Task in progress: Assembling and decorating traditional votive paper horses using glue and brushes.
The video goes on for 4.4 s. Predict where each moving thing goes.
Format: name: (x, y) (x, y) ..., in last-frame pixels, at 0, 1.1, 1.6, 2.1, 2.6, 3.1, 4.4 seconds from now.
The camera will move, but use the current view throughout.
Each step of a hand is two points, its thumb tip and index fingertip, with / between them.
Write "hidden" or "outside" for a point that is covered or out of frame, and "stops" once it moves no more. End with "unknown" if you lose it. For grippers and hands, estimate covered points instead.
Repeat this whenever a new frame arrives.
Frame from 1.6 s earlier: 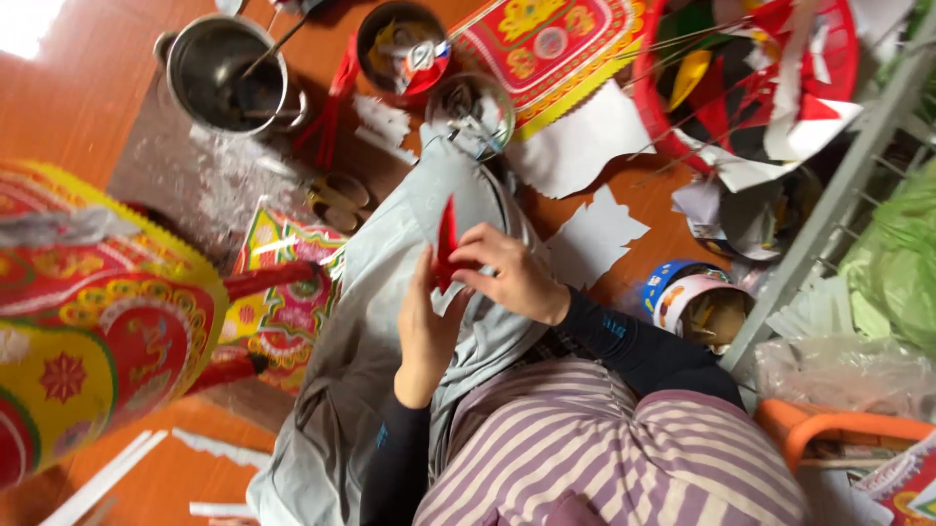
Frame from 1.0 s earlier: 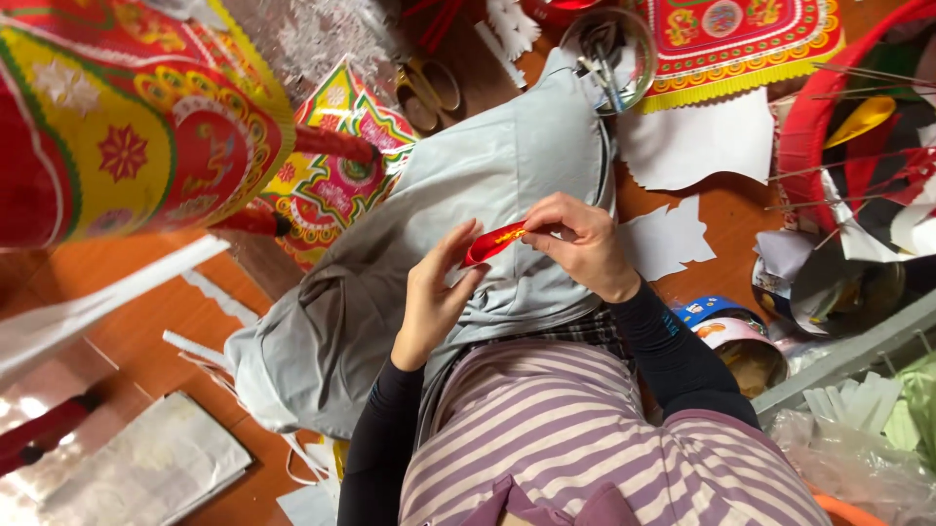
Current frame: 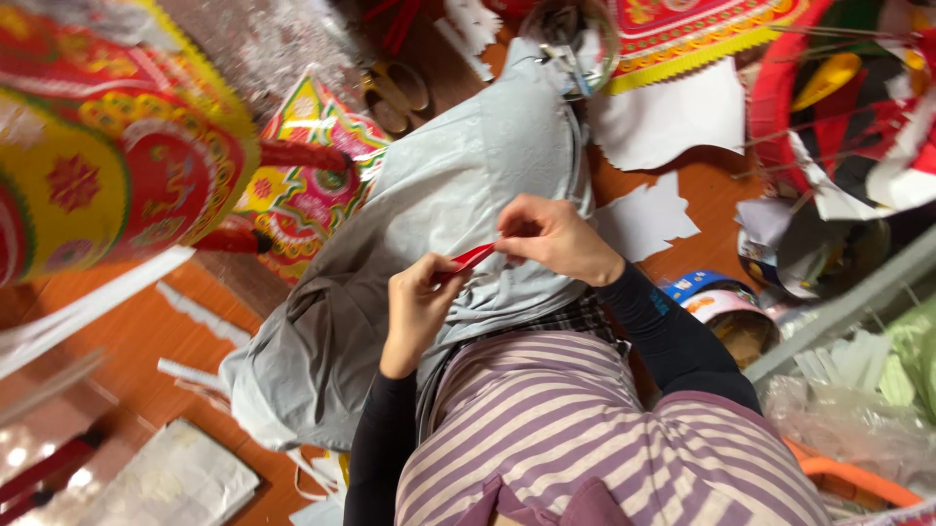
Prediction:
red folded paper horse ear: (474, 257) (449, 224) (453, 235) (455, 227) (455, 227) (455, 228) (448, 233)
left hand: (463, 273)/(456, 271) (459, 260)/(454, 246) (470, 262)/(456, 254) (474, 260)/(463, 249) (471, 261)/(462, 249) (470, 263)/(461, 250) (467, 265)/(462, 261)
right hand: (499, 244)/(502, 233) outside/(840, 24) (841, 97)/(845, 84) (803, 4)/(802, 8) (838, 29)/outside (847, 16)/(842, 18) outside/(827, 9)

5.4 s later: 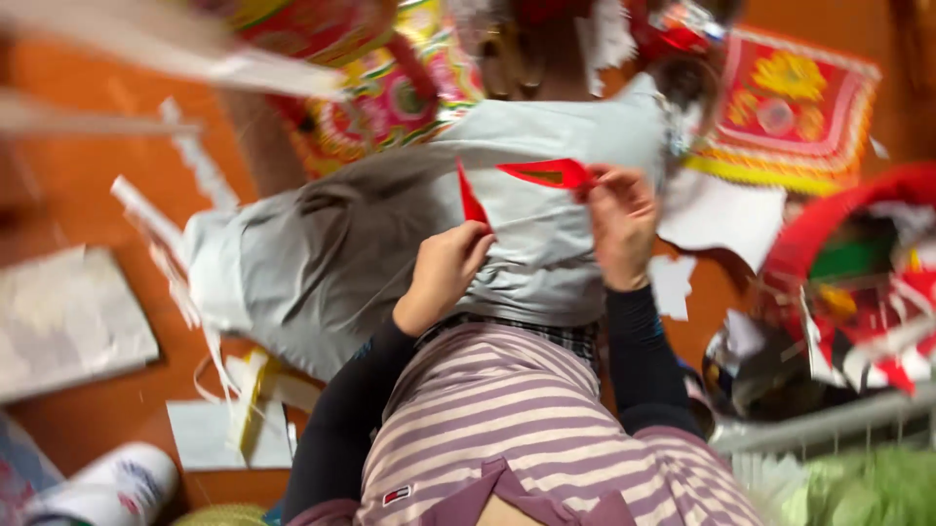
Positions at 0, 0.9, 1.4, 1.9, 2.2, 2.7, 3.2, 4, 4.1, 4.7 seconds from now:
red folded paper horse ear: (471, 202) (435, 193) (442, 189) (430, 167) (430, 167) (430, 167) (430, 167) (432, 178) (436, 176) (419, 214)
red folded paper horse ear: (550, 174) (471, 194) (473, 202) (451, 207) (437, 218) (432, 226) (430, 225) hidden hidden hidden
left hand: (493, 238)/(486, 234) (463, 232)/(449, 202) (466, 232)/(455, 200) (435, 214)/(418, 188) (434, 209)/(434, 204) (426, 215)/(429, 214) (410, 212)/(424, 213) (426, 207)/(436, 184) (424, 204)/(433, 184) (423, 234)/(421, 225)
right hand: (599, 190)/(603, 182) (477, 235)/(481, 217) (474, 236)/(481, 221) (475, 234)/(477, 221) (463, 244)/(467, 226) (457, 252)/(459, 233) (457, 250)/(457, 237) (890, 270)/(910, 267) (915, 302)/outside (891, 202)/(892, 197)

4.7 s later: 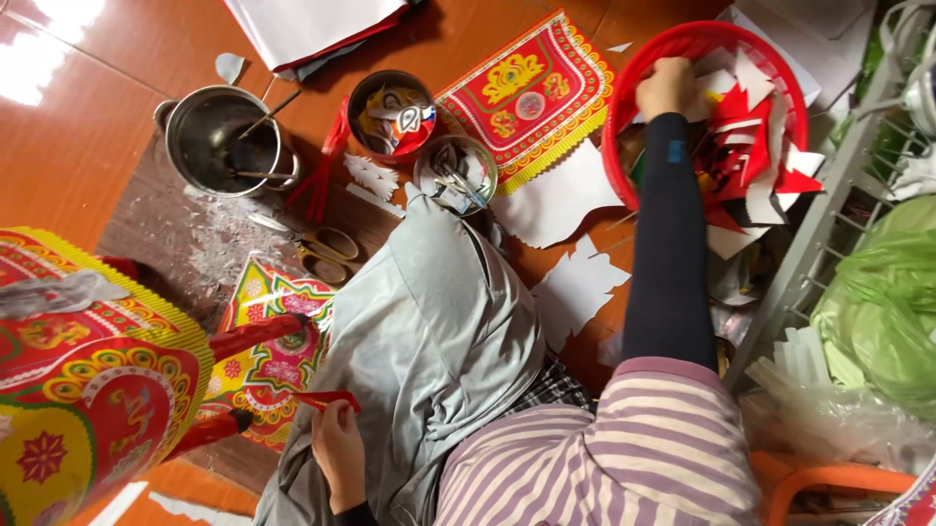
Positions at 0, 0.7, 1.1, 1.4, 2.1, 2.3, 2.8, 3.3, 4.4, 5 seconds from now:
red folded paper horse ear: (331, 400) (344, 352) (337, 359) (327, 366) (304, 388) (291, 388) (315, 410) (311, 413) (234, 454) (231, 467)
red folded paper horse ear: hidden (382, 305) (352, 342) (349, 343) (333, 359) (306, 368) (330, 411) (328, 409) (247, 441) (240, 458)
long thin glue brush: (263, 175) hidden hidden hidden hidden hidden (240, 139) (263, 180) (295, 430) (293, 425)
left hand: (349, 408)/(343, 403) (382, 366)/(374, 364) (372, 378)/(366, 374) (364, 379)/(356, 374) (359, 387)/(345, 378) (335, 391)/(330, 384) (317, 419)/(332, 407) (315, 421)/(328, 408) (261, 443)/(268, 427) (255, 469)/(264, 460)
right hand: (650, 75)/(648, 71) (404, 338)/(401, 328) (377, 374)/(371, 365) (372, 381)/(371, 367) (374, 377)/(331, 324) (357, 388)/(299, 343) (274, 135)/(279, 138) (324, 160)/(316, 167) (352, 384)/(338, 384) (346, 384)/(330, 386)

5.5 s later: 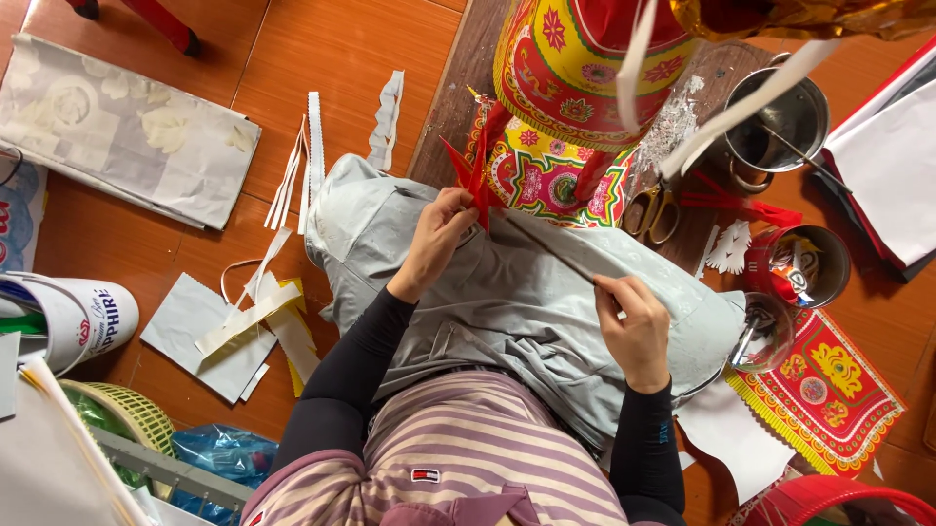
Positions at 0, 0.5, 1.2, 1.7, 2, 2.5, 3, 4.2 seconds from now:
red folded paper horse ear: (465, 175) (465, 175) (447, 170) (402, 147) (402, 143) (401, 146) (408, 141) (514, 189)
red folded paper horse ear: (481, 178) (479, 179) (461, 171) (418, 149) (418, 143) (417, 147) (425, 144) (526, 198)
long thin glue brush: (550, 250) (551, 254) (757, 176) (752, 156) (752, 156) (752, 156) hidden hidden
left hand: (475, 211)/(478, 212) (469, 214)/(473, 217) (450, 197)/(458, 199) (394, 163)/(399, 158) (397, 160)/(404, 155) (396, 163)/(400, 161) (402, 161)/(405, 158) (520, 226)/(527, 222)
right hand: (600, 285)/(599, 275) (598, 291)/(592, 282) (770, 226)/(769, 221) (509, 220)/(501, 209) (513, 219)/(502, 197) (514, 221)/(497, 190) (606, 210)/(629, 171) (555, 252)/(549, 221)

